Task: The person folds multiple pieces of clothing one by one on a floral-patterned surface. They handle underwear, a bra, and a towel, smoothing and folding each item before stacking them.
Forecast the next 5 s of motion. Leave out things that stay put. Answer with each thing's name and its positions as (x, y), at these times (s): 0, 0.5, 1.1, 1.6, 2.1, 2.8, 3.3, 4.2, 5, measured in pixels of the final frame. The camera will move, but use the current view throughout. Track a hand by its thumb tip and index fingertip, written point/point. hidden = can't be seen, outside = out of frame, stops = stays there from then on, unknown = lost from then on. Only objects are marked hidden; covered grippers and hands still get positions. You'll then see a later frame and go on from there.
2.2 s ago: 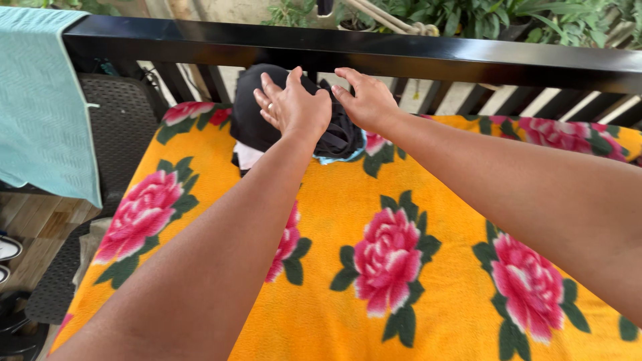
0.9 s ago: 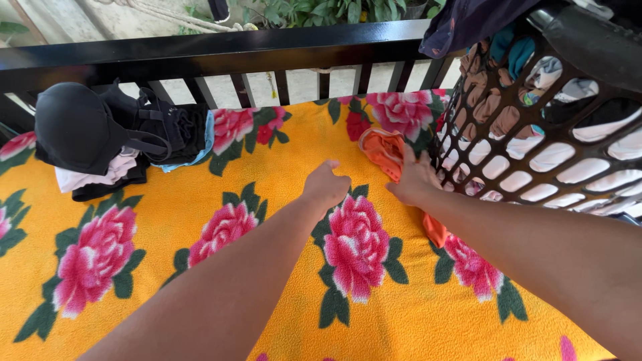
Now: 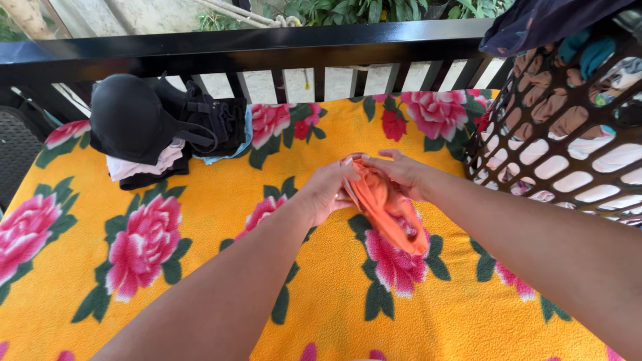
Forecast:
orange underwear: (386, 204) (342, 214) (345, 201) (346, 168) (340, 181) (334, 182) (337, 232) (346, 229) (341, 225)
left hand: (356, 172)/(362, 169) (281, 192)/(291, 198) (328, 169)/(329, 179) (274, 147)/(280, 140) (303, 169)/(301, 171) (277, 215)/(271, 194) (275, 259)/(272, 261) (323, 172)/(324, 167) (313, 181)/(322, 171)
right hand: (365, 158)/(368, 163) (388, 192)/(388, 198) (359, 164)/(340, 163) (404, 113)/(388, 121) (417, 143)/(417, 138) (388, 197)/(393, 171) (422, 251)/(412, 250) (345, 173)/(341, 170) (339, 174)/(342, 161)

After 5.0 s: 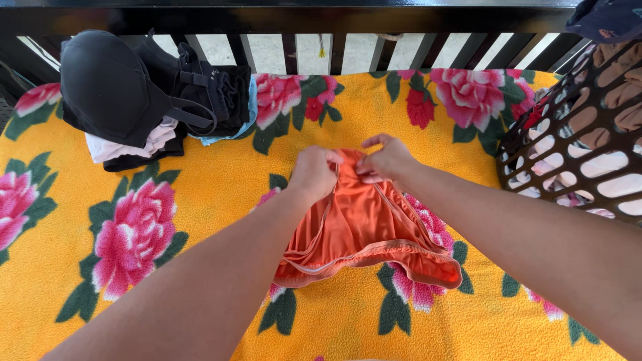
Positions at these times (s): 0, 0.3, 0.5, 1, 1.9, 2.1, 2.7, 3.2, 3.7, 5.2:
orange underwear: (359, 221) (359, 220) (354, 217) (350, 221) (351, 224) (355, 212) (347, 191) (352, 187) (397, 209) (12, 69)
left hand: (331, 171)/(342, 160) (324, 213)/(326, 211) (313, 244)/(314, 237) (276, 235)/(272, 231) (297, 267)/(298, 261) (291, 208)/(291, 205) (308, 169)/(307, 169) (368, 187)/(333, 161) (387, 189)/(349, 174) (81, 51)/(62, 27)
right hand: (361, 165)/(364, 149) (371, 197)/(378, 187) (392, 246)/(396, 230) (417, 270)/(416, 264) (424, 262)/(407, 255) (414, 203)/(401, 197) (368, 168)/(354, 145) (353, 173)/(345, 172) (371, 177)/(354, 172) (112, 31)/(123, 10)

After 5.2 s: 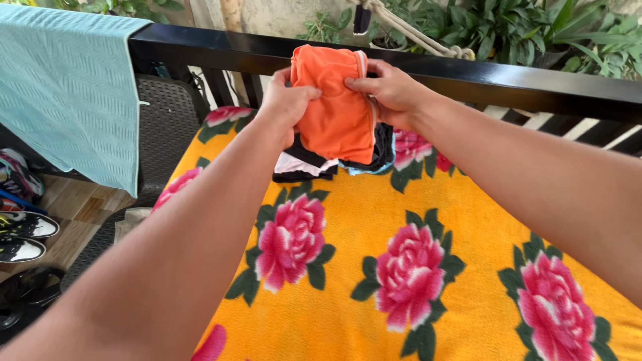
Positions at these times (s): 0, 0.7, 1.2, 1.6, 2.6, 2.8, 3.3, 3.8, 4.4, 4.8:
orange underwear: (334, 102) (308, 93) (314, 99) (328, 100) (641, 146) stops
left hand: (320, 91)/(302, 71) (295, 92)/(287, 62) (311, 100)/(290, 72) (306, 105)/(289, 76) (486, 274)/(474, 238) (488, 289)/(476, 252) (526, 267)/(513, 257) outside outside outside
right hand: (348, 80)/(348, 66) (338, 89)/(332, 64) (331, 95)/(336, 65) (347, 95)/(356, 60) (537, 276)/(539, 245) (551, 294)/(550, 259) (600, 258)/(581, 240) outside outside outside

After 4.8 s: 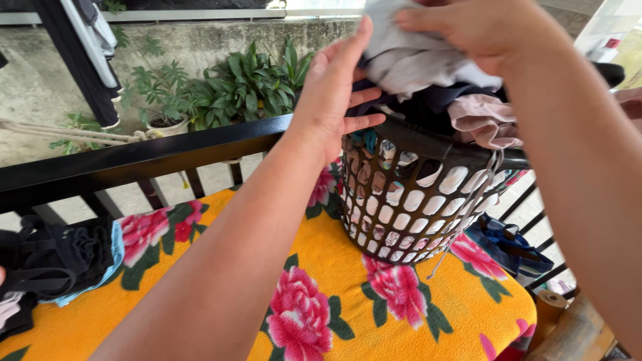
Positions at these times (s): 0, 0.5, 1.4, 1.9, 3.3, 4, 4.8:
light grey underwear: (416, 55) (287, 187) (234, 309) (234, 309) (234, 309) (234, 309) (277, 287)
beige underwear: hidden (301, 116) (302, 275) stops
navy blue garment: (411, 103) (411, 103) (374, 79) (254, 108) (271, 246) stops
black garment: (607, 74) (607, 74) (607, 74) (607, 74) (273, 218) (287, 278) (329, 256)
left hand: (362, 35)/(354, 46) (262, 119)/(285, 127) (298, 214)/(284, 204) (274, 90)/(292, 84) (245, 180)/(282, 191) (281, 254)/(283, 241) (320, 299)/(320, 280)
right hand: (406, 19)/(404, 15) (315, 83)/(308, 81) (403, 43)/(404, 42) (268, 44)/(263, 45) (270, 205)/(266, 201) (304, 238)/(301, 224) (344, 265)/(333, 219)

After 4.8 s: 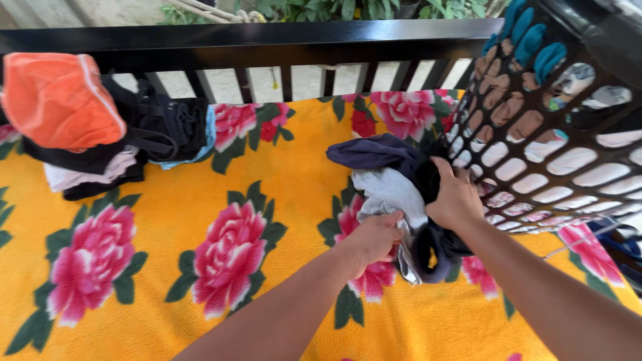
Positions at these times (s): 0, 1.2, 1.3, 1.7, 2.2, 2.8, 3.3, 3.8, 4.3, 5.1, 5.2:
light grey underwear: (389, 201) (259, 211) (257, 211) (279, 217) (277, 206) (278, 200) (292, 199) (274, 181) (292, 187) (296, 117) (302, 132)
black garment: (431, 191) (360, 212) stops
left hand: (399, 232)/(400, 214) (301, 260)/(285, 232) (292, 234)/(283, 224) (277, 172)/(279, 158) (279, 192)/(298, 203) (259, 153)/(295, 159) (283, 174)/(298, 180) (248, 139)/(291, 141) (258, 143)/(286, 155) (218, 95)/(246, 91) (226, 121)/(256, 128)
right hand: (430, 207)/(433, 156) (315, 222)/(313, 224) (316, 205)/(313, 209) (312, 203)/(318, 197) (320, 145)/(294, 153) (321, 159)/(295, 177) (350, 134)/(324, 147) (334, 140)/(336, 160) (352, 123)/(349, 127) (376, 78)/(388, 65) (362, 111)/(372, 96)

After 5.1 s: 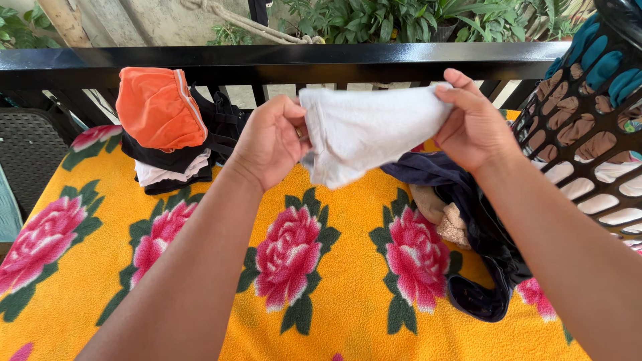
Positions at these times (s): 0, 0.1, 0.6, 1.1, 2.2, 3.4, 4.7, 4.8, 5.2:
light grey underwear: (366, 130) (370, 144) (359, 242) (359, 246) (360, 248) (356, 244) (345, 216) stops
left hand: (301, 109)/(323, 106) (304, 132)/(328, 139) (307, 223)/(302, 228) (311, 186)/(316, 185) (290, 200)/(296, 205) (297, 194)/(306, 187) (312, 248)/(300, 251) (314, 256)/(304, 256) (301, 254)/(291, 251)
right hand: (443, 95)/(455, 83) (429, 126)/(438, 112) (399, 217)/(398, 217) (371, 188)/(371, 179) (369, 194)/(365, 207) (371, 196)/(359, 183) (389, 219)/(400, 206) (383, 226)/(392, 210) (403, 226)/(382, 220)

